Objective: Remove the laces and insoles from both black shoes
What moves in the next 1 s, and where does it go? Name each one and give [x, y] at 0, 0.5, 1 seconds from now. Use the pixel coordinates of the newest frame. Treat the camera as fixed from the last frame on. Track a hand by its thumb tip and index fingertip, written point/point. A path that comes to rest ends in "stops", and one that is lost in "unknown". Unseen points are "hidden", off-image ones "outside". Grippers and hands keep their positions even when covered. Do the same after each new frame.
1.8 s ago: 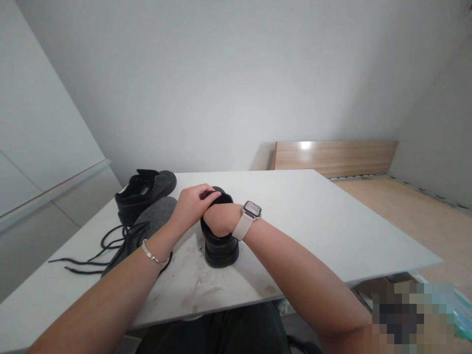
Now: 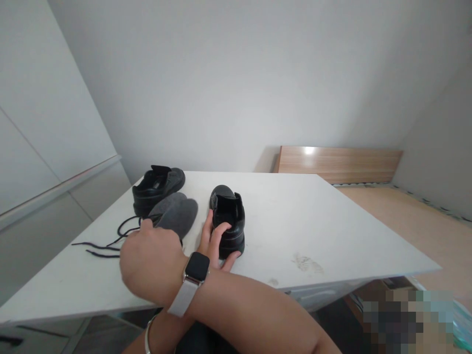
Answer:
black shoe: [227, 220] [227, 220] [202, 183]
left hand: [229, 249]/[227, 226] [232, 247]/[225, 229] [207, 201]/[196, 185]

